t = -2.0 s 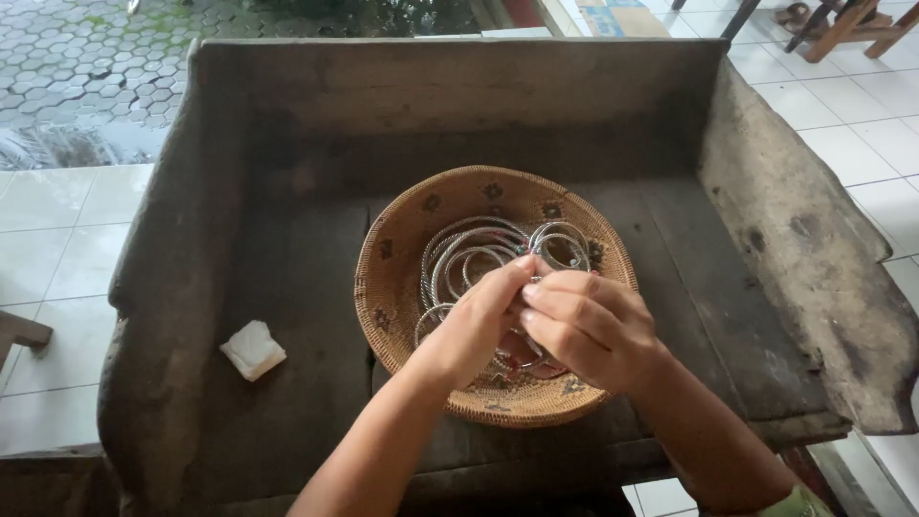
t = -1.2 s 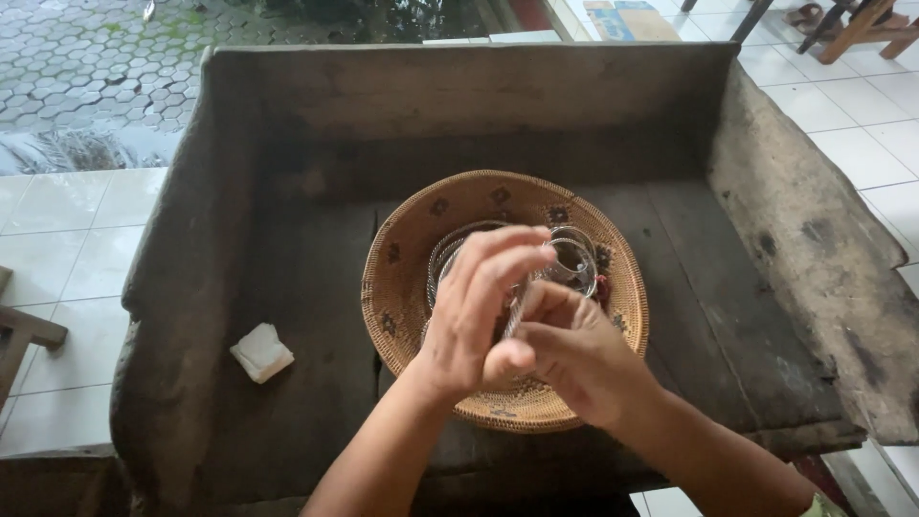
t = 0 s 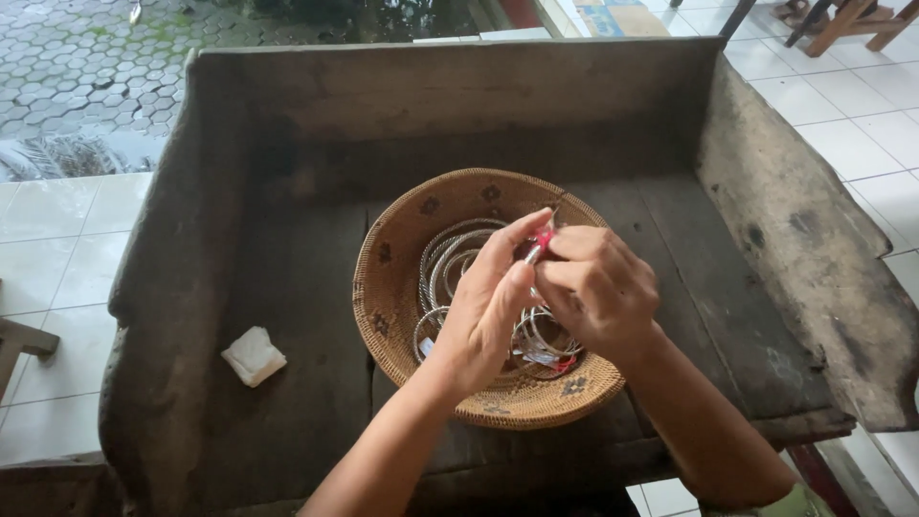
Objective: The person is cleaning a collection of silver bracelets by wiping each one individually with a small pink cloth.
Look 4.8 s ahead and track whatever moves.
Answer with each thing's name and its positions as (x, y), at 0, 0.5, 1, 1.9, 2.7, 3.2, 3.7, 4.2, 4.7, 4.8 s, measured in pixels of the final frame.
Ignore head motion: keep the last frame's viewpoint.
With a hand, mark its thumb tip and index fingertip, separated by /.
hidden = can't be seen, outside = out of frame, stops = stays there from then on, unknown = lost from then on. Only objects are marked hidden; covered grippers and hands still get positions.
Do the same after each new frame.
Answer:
twisted silver bracelet: (534, 256) (517, 261) (513, 298) (502, 271) (502, 286) (499, 255) (482, 254) (468, 260) (483, 245) (509, 248)
small pink cloth: hidden hidden hidden hidden hidden (519, 250) (495, 252) (489, 280) (514, 248) (541, 216)
left hand: (525, 269)/(543, 211) (488, 284)/(535, 232) (508, 340)/(544, 250) (484, 285)/(529, 235) (497, 301)/(535, 245) (484, 258)/(520, 230) (457, 245)/(507, 228) (430, 222)/(466, 206) (440, 217)/(479, 240) (463, 228)/(494, 248)
right hand: (528, 267)/(538, 270) (504, 265)/(517, 269) (487, 319)/(489, 334) (493, 296)/(495, 306) (489, 302)/(499, 311) (507, 266)/(515, 259) (504, 265)/(509, 268) (501, 292)/(502, 293) (518, 265)/(514, 236) (549, 232)/(540, 213)

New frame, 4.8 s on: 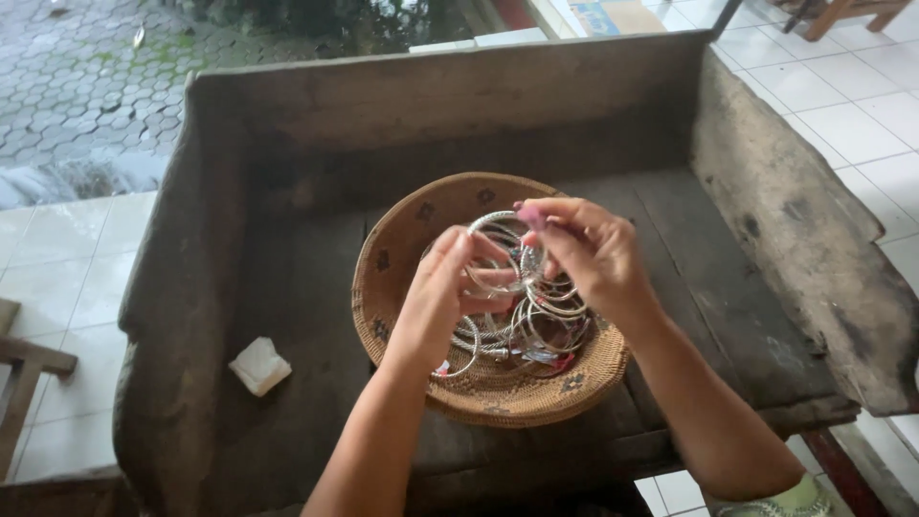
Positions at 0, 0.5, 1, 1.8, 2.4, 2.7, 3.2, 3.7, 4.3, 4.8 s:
twisted silver bracelet: (503, 251) (525, 253) (535, 256) (530, 257) (531, 258) (532, 259) (531, 261) (530, 263) (525, 253) hidden
small pink cloth: (531, 218) (531, 218) (541, 230) (535, 224) (534, 226) (534, 227) (515, 239) (541, 230) (522, 221) hidden
left hand: (457, 234)/(488, 252) (515, 280)/(539, 279) (534, 289)/(547, 300) (523, 284)/(535, 300) (526, 275)/(531, 291) (527, 287)/(537, 298) (526, 280)/(530, 294) (527, 293)/(537, 288) (521, 275)/(529, 294) (509, 271)/(522, 287)
right hand: (540, 234)/(530, 216) (549, 223)/(524, 219) (553, 240)/(527, 222) (556, 220)/(518, 210) (523, 261)/(496, 242) (556, 231)/(516, 204) (536, 270)/(499, 246) (547, 222)/(523, 221) (549, 217)/(508, 201) (516, 260)/(483, 236)

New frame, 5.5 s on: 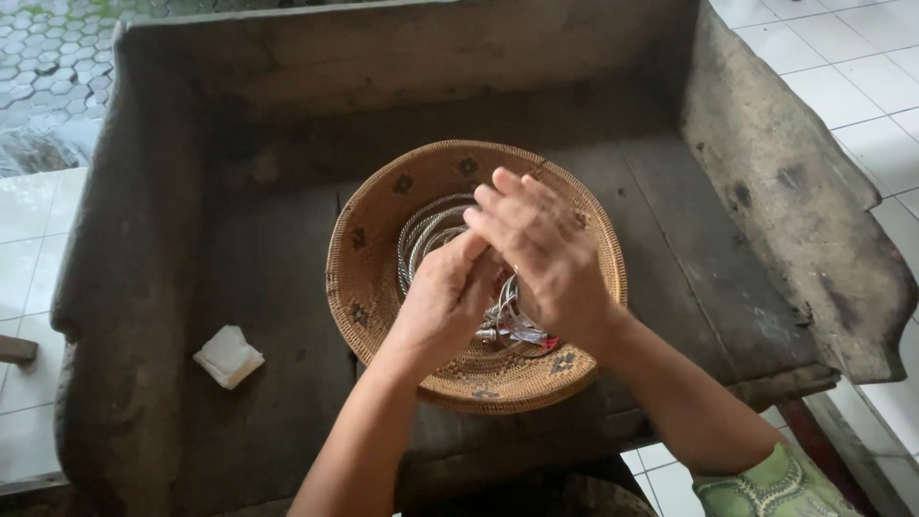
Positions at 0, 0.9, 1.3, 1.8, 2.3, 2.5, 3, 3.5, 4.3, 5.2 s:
small pink cloth: hidden (522, 196) (520, 202) (515, 207) (509, 211) (527, 199) (516, 199) (507, 233) (519, 197) (528, 188)
left hand: (495, 251)/(514, 265) (512, 261)/(514, 275) (500, 250)/(507, 270) (504, 247)/(511, 268) (503, 253)/(510, 274) (510, 258)/(523, 279) (502, 247)/(514, 268) (504, 251)/(514, 269) (506, 253)/(515, 268) (514, 255)/(521, 280)
right hand: (491, 249)/(467, 214) (549, 193)/(505, 172) (555, 200)/(502, 178) (513, 234)/(470, 209) (513, 217)/(490, 177) (536, 196)/(498, 192) (543, 202)/(499, 177) (508, 226)/(469, 207) (550, 198)/(501, 179) (559, 199)/(518, 166)

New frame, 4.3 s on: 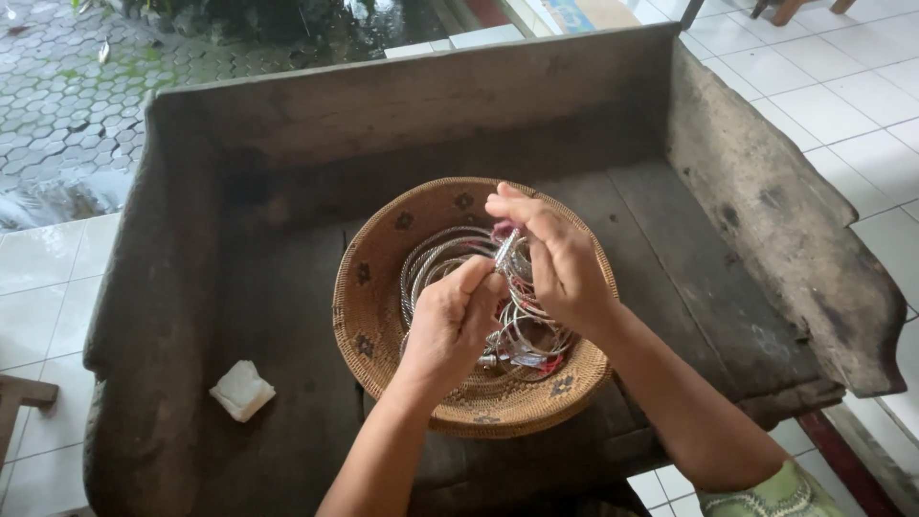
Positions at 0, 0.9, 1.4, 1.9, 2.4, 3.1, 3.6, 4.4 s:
twisted silver bracelet: (508, 254) (513, 253) (518, 252) (508, 258) (505, 262) (510, 254) (509, 245) (447, 265)
small pink cloth: (507, 228) (513, 221) (510, 229) (501, 238) (498, 248) (514, 229) (533, 222) (464, 278)
left hand: (497, 280)/(508, 295) (504, 282)/(512, 305) (511, 290)/(516, 306) (500, 279)/(513, 300) (497, 282)/(510, 299) (512, 284)/(511, 304) (484, 271)/(514, 293) (415, 241)/(431, 232)
right hand: (535, 228)/(489, 213) (542, 229)/(503, 201) (523, 237)/(488, 209) (526, 234)/(491, 219) (519, 259)/(483, 221) (528, 226)/(487, 203) (534, 235)/(497, 220) (477, 284)/(446, 255)

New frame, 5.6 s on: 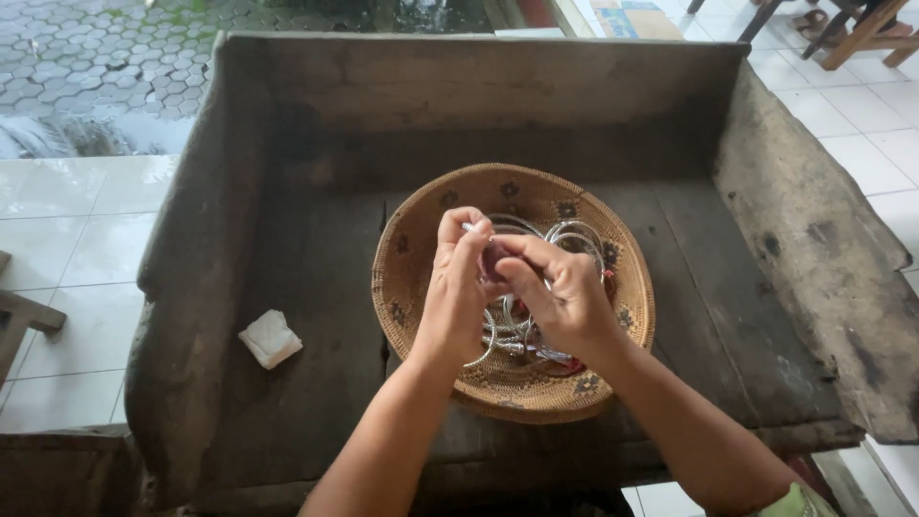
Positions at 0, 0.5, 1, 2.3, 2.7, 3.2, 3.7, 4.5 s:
twisted silver bracelet: (478, 247) (478, 249) (483, 248) (483, 247) (485, 245) (491, 248) (489, 245) (496, 241)
left hand: (479, 224)/(487, 225) (479, 227)/(477, 233) (458, 211)/(477, 221) (487, 224)/(484, 230) (488, 228)/(479, 232) (500, 238)/(499, 238) (493, 232)/(496, 237) (464, 210)/(491, 195)
right hand: (505, 264)/(481, 251) (502, 260)/(486, 244) (519, 267)/(505, 247) (504, 271)/(510, 269) (500, 279)/(514, 271) (504, 271)/(513, 263) (503, 275)/(512, 264) (513, 274)/(525, 263)

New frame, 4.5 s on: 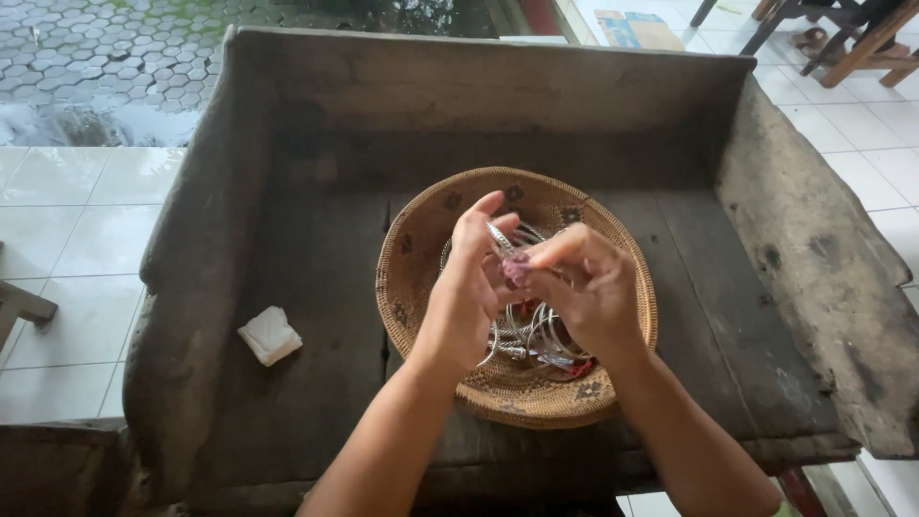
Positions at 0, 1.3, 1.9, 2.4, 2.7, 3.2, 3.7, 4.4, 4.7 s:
twisted silver bracelet: (503, 244) (503, 250) (503, 240) (491, 243) (496, 243) (505, 254) (508, 245) (525, 244) (580, 263)
small pink cloth: (515, 269) (512, 273) (520, 261) (512, 273) (511, 272) (509, 277) (515, 280) (563, 266) (605, 234)
left hand: (473, 212)/(497, 197) (485, 219)/(496, 181) (517, 233)/(516, 201) (481, 218)/(482, 181) (492, 223)/(494, 193) (488, 224)/(517, 209) (516, 240)/(519, 207) (491, 230)/(516, 183) (547, 272)/(573, 260)
right hand: (519, 277)/(531, 266) (512, 283)/(526, 270) (524, 262)/(536, 258) (508, 287)/(528, 280) (513, 284)/(527, 280) (509, 284)/(528, 270) (519, 275)/(537, 269) (552, 269)/(570, 265) (602, 237)/(604, 219)

